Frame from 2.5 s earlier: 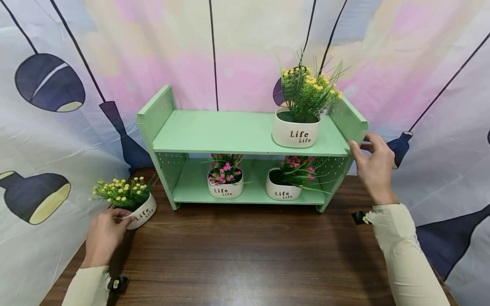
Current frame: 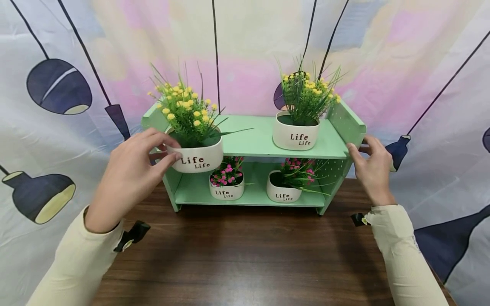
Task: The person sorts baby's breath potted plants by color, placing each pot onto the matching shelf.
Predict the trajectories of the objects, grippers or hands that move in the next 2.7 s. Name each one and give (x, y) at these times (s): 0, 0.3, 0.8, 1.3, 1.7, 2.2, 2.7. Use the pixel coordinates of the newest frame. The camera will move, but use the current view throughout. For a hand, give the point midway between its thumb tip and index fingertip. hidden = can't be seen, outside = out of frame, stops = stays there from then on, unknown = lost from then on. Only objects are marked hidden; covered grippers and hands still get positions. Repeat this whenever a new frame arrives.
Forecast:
white pot of yellow baby's breath: (194, 146) (208, 134) (221, 127) (226, 126) stops
left hand: (171, 154) (185, 139) (200, 129) (206, 127) (208, 125) stops

